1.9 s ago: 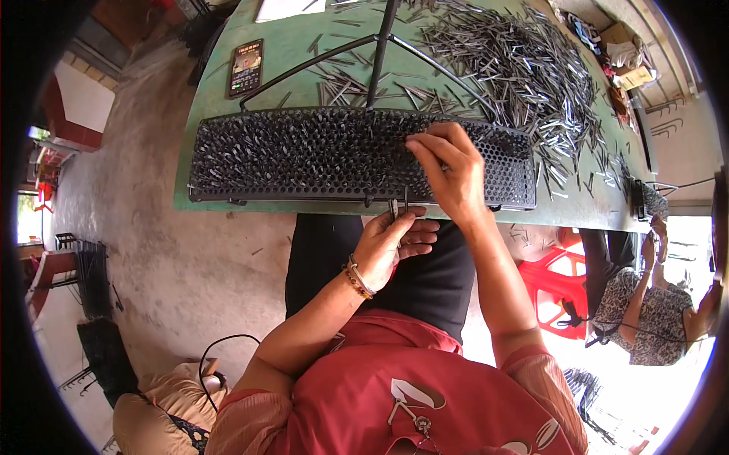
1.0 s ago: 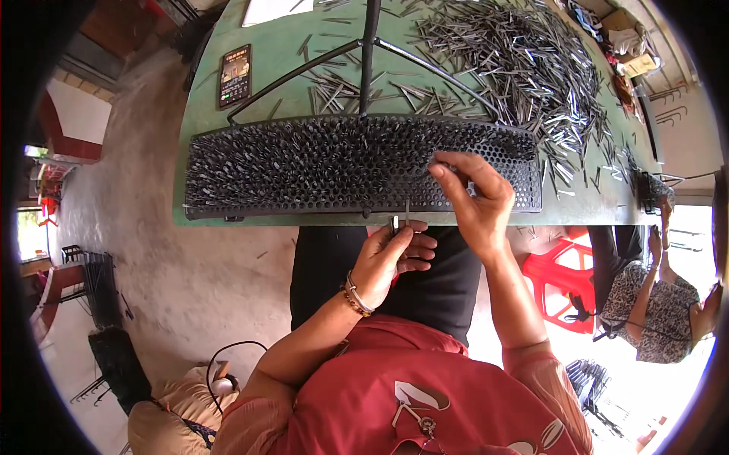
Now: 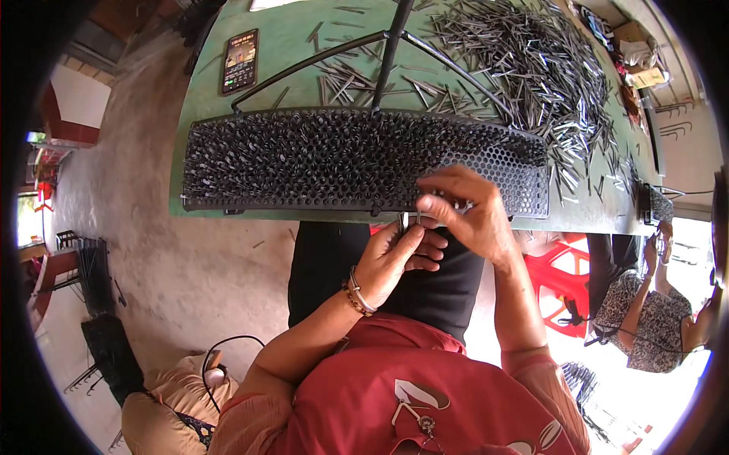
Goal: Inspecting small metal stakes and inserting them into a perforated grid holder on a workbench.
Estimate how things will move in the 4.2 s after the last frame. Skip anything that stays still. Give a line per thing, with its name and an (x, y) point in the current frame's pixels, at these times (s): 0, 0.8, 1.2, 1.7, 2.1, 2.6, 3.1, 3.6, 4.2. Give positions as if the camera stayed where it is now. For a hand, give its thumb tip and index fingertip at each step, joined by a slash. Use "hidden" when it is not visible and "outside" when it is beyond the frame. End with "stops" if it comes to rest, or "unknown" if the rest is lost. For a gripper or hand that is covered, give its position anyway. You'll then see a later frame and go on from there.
small metal stake: (406, 222) (407, 226) (408, 231) (429, 185) (427, 179) (423, 172) (420, 166) hidden hidden
left hand: (418, 228)/(435, 226) (414, 236)/(435, 228) (413, 231)/(439, 231) (416, 232)/(431, 221) (428, 250)/(438, 239) (428, 253)/(438, 243) (430, 258)/(438, 247) (424, 263)/(435, 251) (531, 103)/(525, 87)
right hand: (434, 193)/(434, 176) (425, 173)/(421, 156) (418, 206)/(416, 191) (443, 170)/(440, 162) (430, 170)/(433, 157) (433, 170)/(430, 159) (434, 163)/(430, 151) (421, 179)/(418, 163) (550, 168)/(549, 157)

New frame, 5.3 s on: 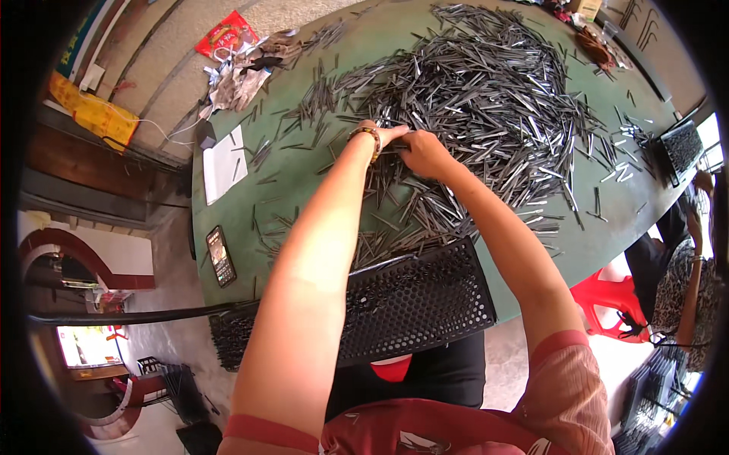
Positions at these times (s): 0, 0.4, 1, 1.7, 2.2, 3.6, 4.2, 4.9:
bundle of metal stakes: (388, 129) (404, 154) (400, 145) (363, 88) (358, 99) (411, 393) (380, 386) (382, 383)
left hand: (412, 130)/(372, 129) (425, 141)/(399, 134) (419, 141)/(386, 134) (377, 100)/(364, 99) (376, 96)/(362, 94) (425, 407)/(441, 376) (391, 390)/(406, 359) (391, 384)/(404, 356)
right hand: (403, 151)/(403, 144) (447, 186)/(442, 175) (415, 158)/(415, 156) (478, 206)/(475, 196) (500, 233)/(497, 221) (429, 352)/(420, 346) (392, 310)/(398, 305) (368, 306)/(369, 297)

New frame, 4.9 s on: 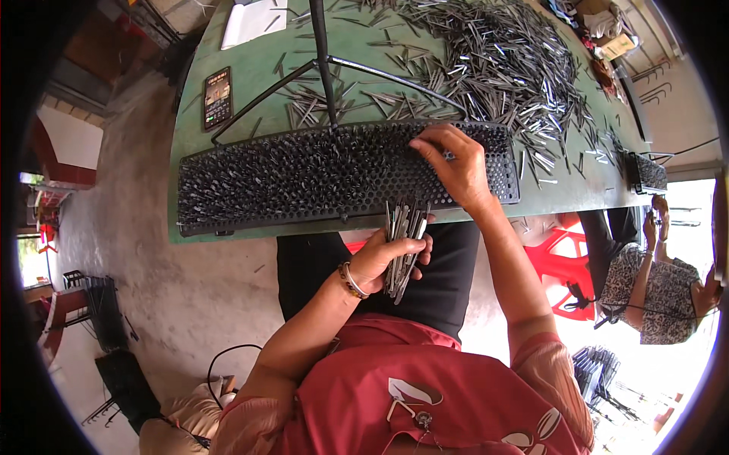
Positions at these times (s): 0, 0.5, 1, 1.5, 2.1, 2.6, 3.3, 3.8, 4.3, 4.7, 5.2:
left hand: (423, 244)/(431, 221) (424, 246)/(431, 220) (422, 253)/(432, 221) (418, 245)/(427, 226) (420, 243)/(429, 220) (420, 238)/(429, 219) (422, 247)/(429, 224) (421, 247)/(429, 224) (421, 245)/(428, 225) (425, 249)/(431, 228) (426, 261)/(436, 237)
right hand: (420, 146)/(424, 137) (417, 154)/(421, 144) (430, 180)/(424, 182) (417, 157)/(418, 145) (430, 189)/(432, 191) (442, 146)/(444, 147) (421, 160)/(424, 150) (436, 151)/(432, 151) (417, 160)/(415, 150) (412, 170)/(409, 155) (411, 190)/(409, 189)

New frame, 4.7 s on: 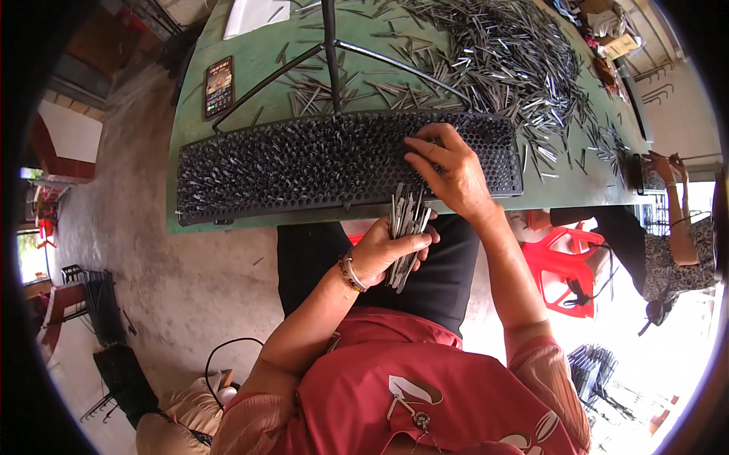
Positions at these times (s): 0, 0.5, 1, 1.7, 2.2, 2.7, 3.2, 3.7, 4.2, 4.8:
right hand: (416, 158)/(413, 143) (415, 178)/(413, 178) (408, 158)/(407, 148) (399, 166)/(397, 155) (402, 166)/(399, 155) (410, 175)/(414, 167) (419, 137)/(420, 130) (410, 138)/(412, 125) (399, 149)/(396, 134) (406, 146)/(404, 134)

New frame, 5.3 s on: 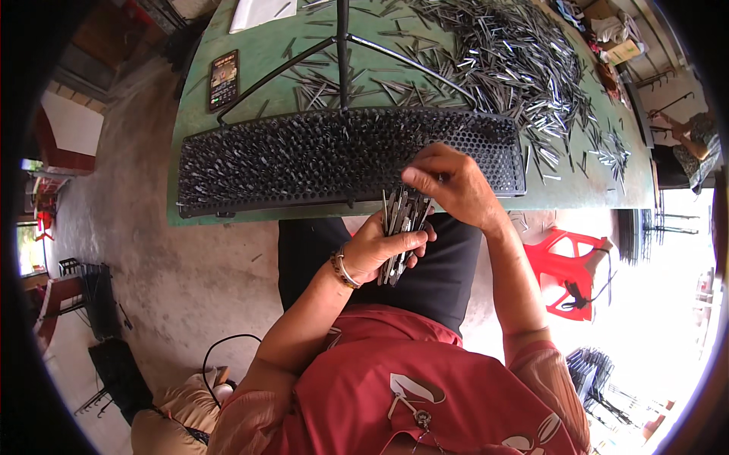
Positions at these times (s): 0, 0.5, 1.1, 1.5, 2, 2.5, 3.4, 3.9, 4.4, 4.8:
bundle of metal stakes: (402, 235) (398, 234) (393, 232) (391, 233) (389, 235) (381, 239) (339, 247) (372, 254) (376, 250) (372, 247)
left hand: (425, 238)/(431, 214) (422, 234)/(427, 213) (415, 230)/(422, 214) (405, 220)/(417, 209) (405, 223)/(417, 212) (404, 232)/(410, 216) (360, 247)/(366, 220) (395, 257)/(400, 229) (403, 250)/(403, 239) (395, 243)/(399, 230)
right hand: (413, 171)/(414, 166) (414, 136)/(413, 138) (412, 145)/(410, 138) (415, 169)/(413, 164) (397, 157)/(396, 146) (410, 174)/(398, 156) (406, 166)/(404, 138) (401, 172)/(393, 151) (392, 209)/(394, 207) (403, 190)/(403, 190)

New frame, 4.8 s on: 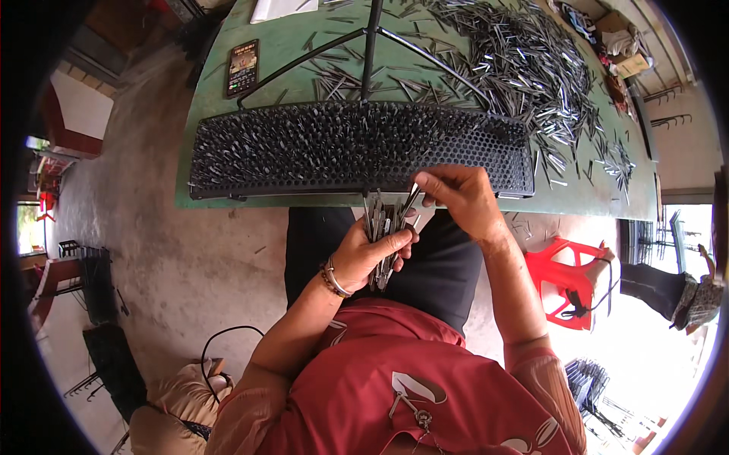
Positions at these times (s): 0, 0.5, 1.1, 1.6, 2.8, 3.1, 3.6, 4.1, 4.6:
small metal stake: (410, 200) (407, 157) hidden hidden hidden hidden hidden hidden hidden
small metal stake: hidden hidden hidden hidden (407, 210) (406, 211) (404, 211) (417, 169) hidden
right hand: (418, 182)/(417, 183) (419, 148)/(416, 139) (414, 162)/(410, 149) (408, 170)/(404, 154) (417, 147)/(417, 143) (406, 160)/(404, 152) (402, 174)/(404, 160) (429, 152)/(428, 151) (411, 171)/(412, 156)

